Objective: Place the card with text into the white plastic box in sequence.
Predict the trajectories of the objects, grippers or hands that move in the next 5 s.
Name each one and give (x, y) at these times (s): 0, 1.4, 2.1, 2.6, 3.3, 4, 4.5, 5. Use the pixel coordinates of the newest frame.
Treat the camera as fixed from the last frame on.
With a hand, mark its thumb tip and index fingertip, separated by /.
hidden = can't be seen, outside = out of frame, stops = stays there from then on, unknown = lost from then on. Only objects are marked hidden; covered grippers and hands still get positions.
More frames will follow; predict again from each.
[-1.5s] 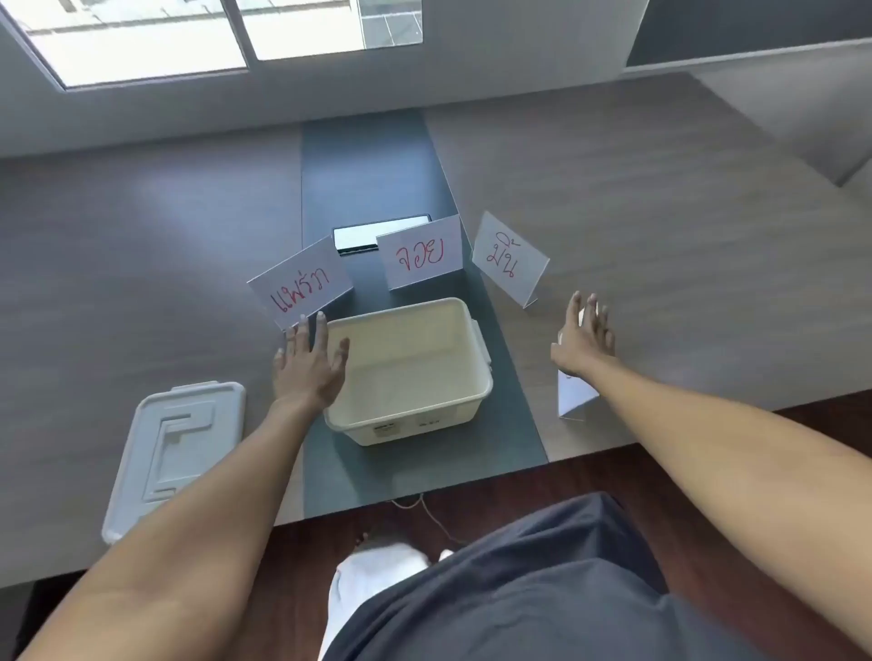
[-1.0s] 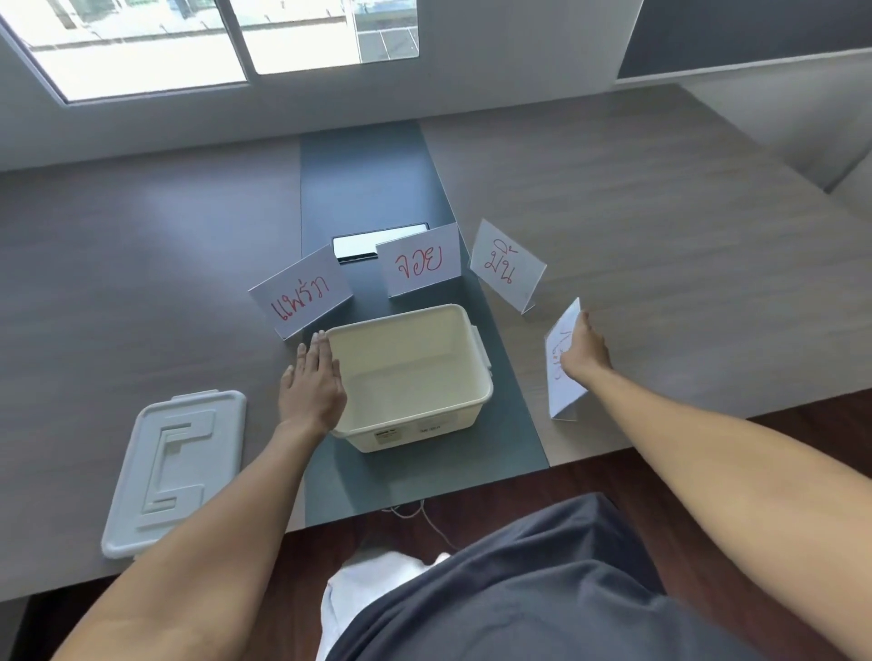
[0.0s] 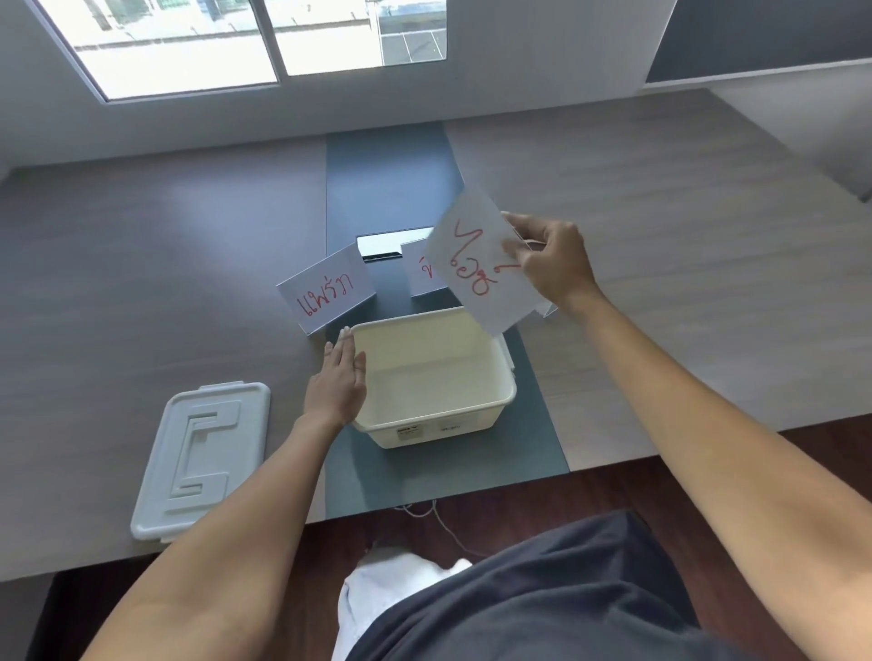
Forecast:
white card with red text ไอซ์: (481, 262) (436, 409) (444, 397) (444, 397) (444, 397) (444, 397) hidden hidden
white card with red text มิ้น: (544, 305) (544, 305) (544, 305) (512, 201) (524, 213) (456, 255) (446, 354) (447, 395)
left hand: (360, 353)/(348, 329) (357, 344)/(351, 321) (363, 339)/(358, 313) stops
right hand: (510, 242)/(505, 217) (428, 379)/(431, 390) (518, 270)/(520, 250) (544, 275)/(552, 240) (556, 256)/(557, 243) (512, 266)/(492, 254) (495, 336)/(470, 329) (477, 361)/(457, 370)

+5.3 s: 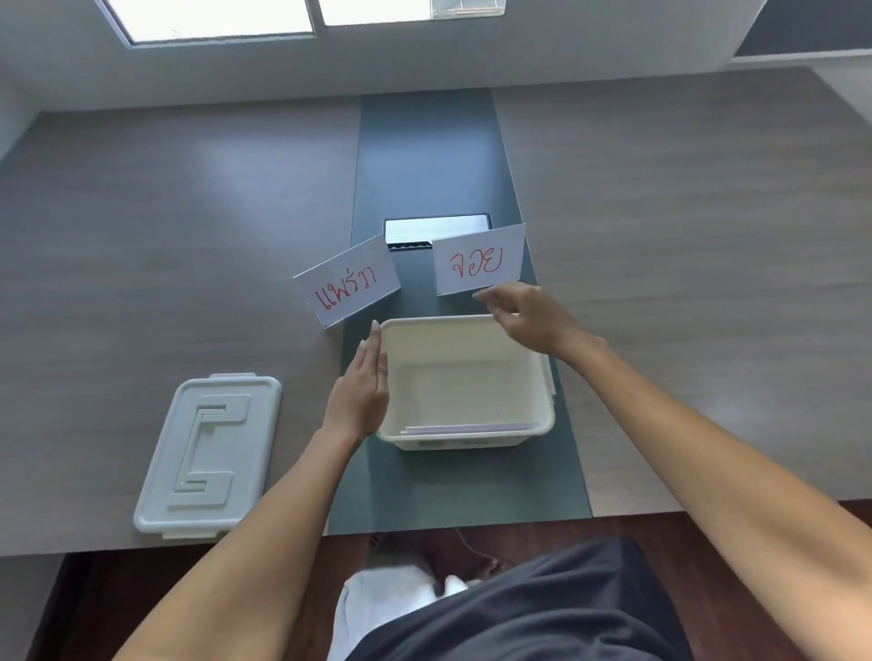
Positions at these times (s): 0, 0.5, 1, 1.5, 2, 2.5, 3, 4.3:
white card with red text จอย: (478, 260) (478, 260) (471, 252) (475, 245) (465, 279) (469, 394) (464, 425) (466, 421)
right hand: (493, 308)/(479, 300) (476, 271)/(479, 234) (499, 251)/(490, 237) (505, 239)/(491, 242) (491, 260)/(473, 262) (491, 371)/(476, 372) (468, 401)/(465, 410) (364, 268)/(353, 232)

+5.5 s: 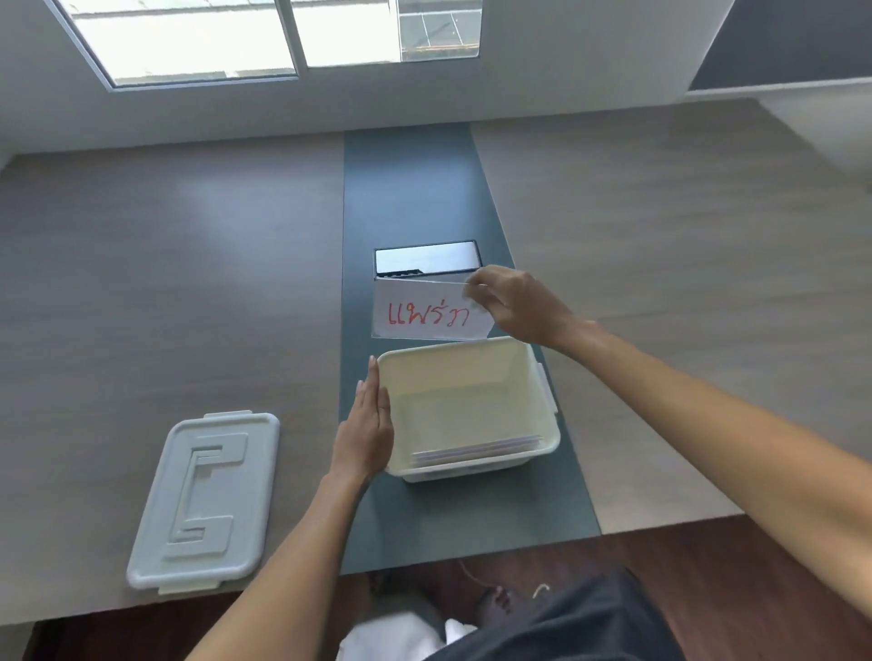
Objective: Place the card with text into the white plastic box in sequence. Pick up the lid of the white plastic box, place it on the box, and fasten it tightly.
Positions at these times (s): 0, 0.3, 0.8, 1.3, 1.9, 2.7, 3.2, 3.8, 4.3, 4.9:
white card with red text แพร่วา: (432, 309) (445, 327) (467, 410) (464, 445) (479, 445) stops
white plastic box lid with handle: (206, 499) (206, 499) (206, 499) (206, 499) (206, 499) (206, 499) (206, 499) (199, 504) (205, 481) (248, 351)
left hand: (385, 386)/(377, 356) (384, 386)/(377, 356) (386, 386)/(375, 356) (385, 387)/(374, 357) (379, 396)/(363, 361) (184, 477)/(144, 457) (159, 552)/(110, 554) (181, 566)/(158, 580) (147, 572)/(127, 587) (150, 402)/(127, 394)
right hand: (477, 294)/(476, 293) (495, 311)/(490, 309) (501, 384)/(493, 383) (500, 433)/(487, 432) (468, 359)/(459, 323) (279, 374)/(263, 340) (221, 421)/(210, 393) (223, 444)/(223, 410) (254, 409)/(270, 421) (320, 294)/(330, 309)

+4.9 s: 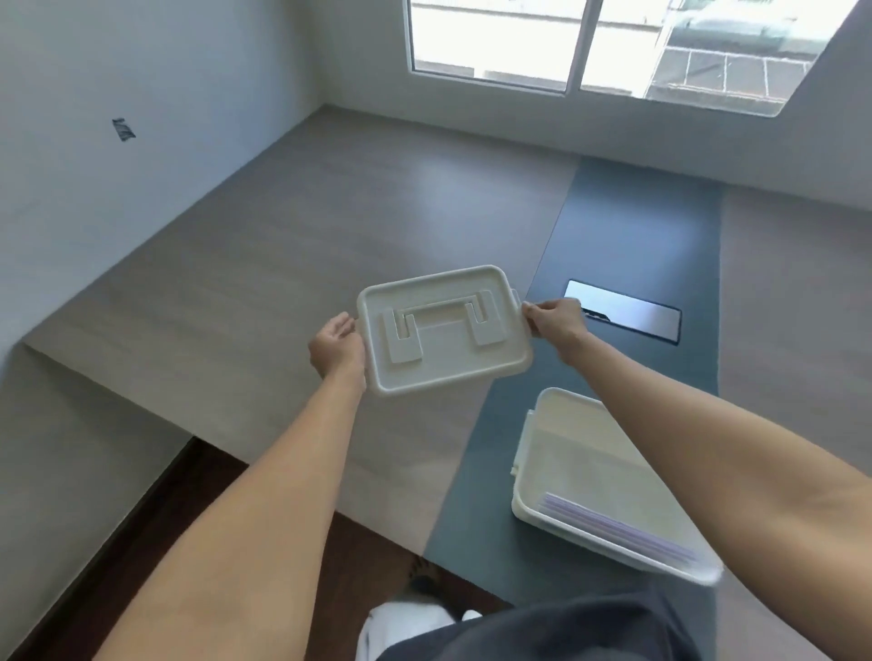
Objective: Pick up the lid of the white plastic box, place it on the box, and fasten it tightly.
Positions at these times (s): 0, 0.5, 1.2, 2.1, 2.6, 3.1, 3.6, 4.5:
white plastic box lid with handle: (443, 328) (559, 339) (618, 451) (621, 477) (616, 474) (617, 475) (620, 473) (615, 460)
left hand: (361, 335)/(347, 320) (469, 317)/(455, 302) (522, 402)/(516, 382) (526, 430)/(517, 406) (524, 425)/(519, 427) (525, 424)/(523, 435) (545, 420)/(528, 419) (538, 413)/(531, 413)
right hand: (522, 305)/(521, 321) (655, 341)/(653, 355) (726, 472)/(718, 488) (729, 503)/(728, 518) (720, 502)/(715, 500) (720, 504)/(705, 501) (717, 494)/(720, 498) (710, 480)/(713, 480)

